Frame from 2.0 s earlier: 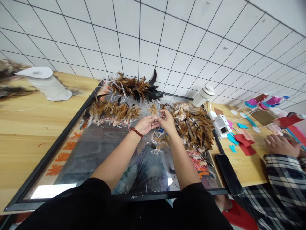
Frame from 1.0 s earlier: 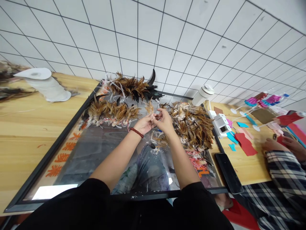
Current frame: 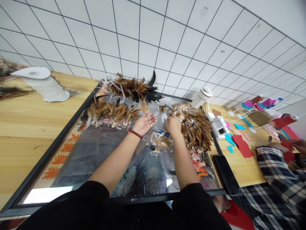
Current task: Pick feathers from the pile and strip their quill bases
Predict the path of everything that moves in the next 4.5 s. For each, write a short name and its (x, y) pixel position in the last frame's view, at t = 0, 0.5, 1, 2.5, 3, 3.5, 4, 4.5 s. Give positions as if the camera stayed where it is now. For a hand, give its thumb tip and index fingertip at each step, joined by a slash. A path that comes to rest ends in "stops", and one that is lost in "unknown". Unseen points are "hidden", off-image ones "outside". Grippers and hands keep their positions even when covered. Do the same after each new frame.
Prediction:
small bunch of brown feathers: (145, 107) (155, 113) (158, 113) (158, 113) (150, 108) (159, 113) (154, 111) (155, 111)
left hand: (151, 115)/(151, 115) (157, 118)/(157, 120) (159, 120)/(158, 123) (160, 120)/(159, 122) (154, 115)/(153, 117) (159, 120)/(159, 123) (156, 115)/(155, 118) (157, 117)/(157, 120)
right hand: (167, 121)/(167, 120) (162, 122)/(160, 123) (169, 113)/(168, 113) (161, 116)/(161, 117) (164, 135)/(162, 135) (164, 120)/(161, 120) (163, 125)/(163, 125) (165, 122)/(163, 123)

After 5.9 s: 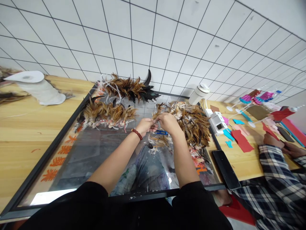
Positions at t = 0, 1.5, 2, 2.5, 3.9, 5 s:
small bunch of brown feathers: (156, 116) (154, 111) (156, 121) (157, 118) (155, 134) (165, 129)
left hand: (159, 121)/(156, 124) (157, 111)/(157, 110) (163, 113)/(160, 120) (164, 116)/(160, 121) (162, 127)/(158, 133) (150, 119)/(148, 125)
right hand: (160, 120)/(156, 121) (154, 114)/(152, 117) (160, 113)/(157, 107) (159, 111)/(160, 113) (162, 129)/(162, 129) (173, 127)/(173, 130)

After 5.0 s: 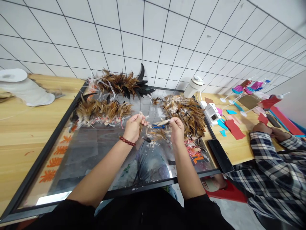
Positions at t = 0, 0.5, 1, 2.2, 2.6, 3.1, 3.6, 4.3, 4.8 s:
small bunch of brown feathers: (162, 123) (154, 129) (156, 130) (152, 133) (151, 132) (153, 132) (154, 132) (151, 129) (161, 138)
left hand: (146, 114)/(145, 119) (156, 122)/(155, 126) (158, 124)/(156, 129) (160, 125)/(157, 131) (159, 124)/(157, 129) (160, 125)/(157, 131) (161, 125)/(157, 130) (156, 120)/(155, 125) (168, 131)/(165, 138)
right hand: (169, 120)/(169, 122) (160, 122)/(159, 122) (160, 122)/(159, 124) unknown

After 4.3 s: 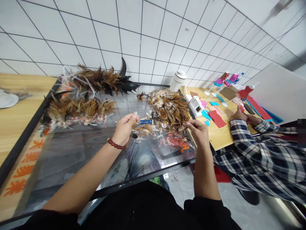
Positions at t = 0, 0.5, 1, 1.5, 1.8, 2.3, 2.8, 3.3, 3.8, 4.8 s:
small bunch of brown feathers: (134, 125) (144, 132) (147, 130) (146, 128) (140, 123) (141, 125) (137, 129) (140, 121) (144, 123) (142, 123)
left hand: (138, 115)/(139, 121) (151, 125)/(149, 132) (152, 130)/(150, 137) (147, 129)/(148, 135) (138, 124)/(142, 126) (142, 121)/(145, 126) (144, 122)/(144, 123) (143, 122)/(142, 129) (148, 129)/(147, 134) (143, 122)/(142, 124)
right hand: (185, 123)/(184, 124) (157, 121)/(155, 123) (147, 121)/(146, 124) (146, 124)/(146, 127) (142, 127)/(141, 130) (149, 121)/(147, 117) (146, 120)/(142, 117) (147, 121)/(148, 115) (144, 123)/(146, 116) (146, 121)/(144, 120)

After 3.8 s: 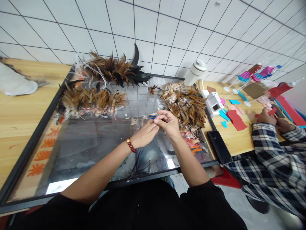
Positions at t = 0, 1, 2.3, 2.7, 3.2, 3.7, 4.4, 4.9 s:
small bunch of brown feathers: (155, 119) (153, 119) (151, 120) (153, 122) (152, 121) (153, 120) (153, 115) (152, 113)
left hand: (158, 126)/(158, 132) (154, 118)/(153, 120) (149, 116)/(151, 118) (150, 116)/(152, 118) (152, 116)/(150, 117) (148, 114)/(148, 115) (158, 122)/(155, 123) (154, 119)/(152, 119)
right hand: (156, 119)/(158, 112) (158, 118)/(155, 116) (153, 118)/(151, 114) (161, 113)/(161, 119) (164, 111)/(164, 115) (163, 112)/(163, 116) (158, 116)/(156, 120) (158, 118)/(155, 115)

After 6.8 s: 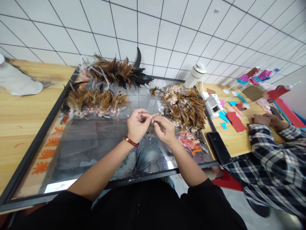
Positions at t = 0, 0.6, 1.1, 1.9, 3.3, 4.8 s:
small bunch of brown feathers: (154, 116) (156, 116) (156, 116) (101, 114) hidden hidden
left hand: (153, 117)/(147, 112) (154, 120)/(150, 115) (156, 123)/(158, 118) (102, 113)/(100, 113) (164, 143)/(163, 146) (144, 119)/(141, 119)
right hand: (155, 123)/(152, 122) (160, 118)/(158, 119) (160, 119)/(158, 120) (157, 122)/(154, 121) (175, 129)/(175, 131) (170, 127)/(171, 128)

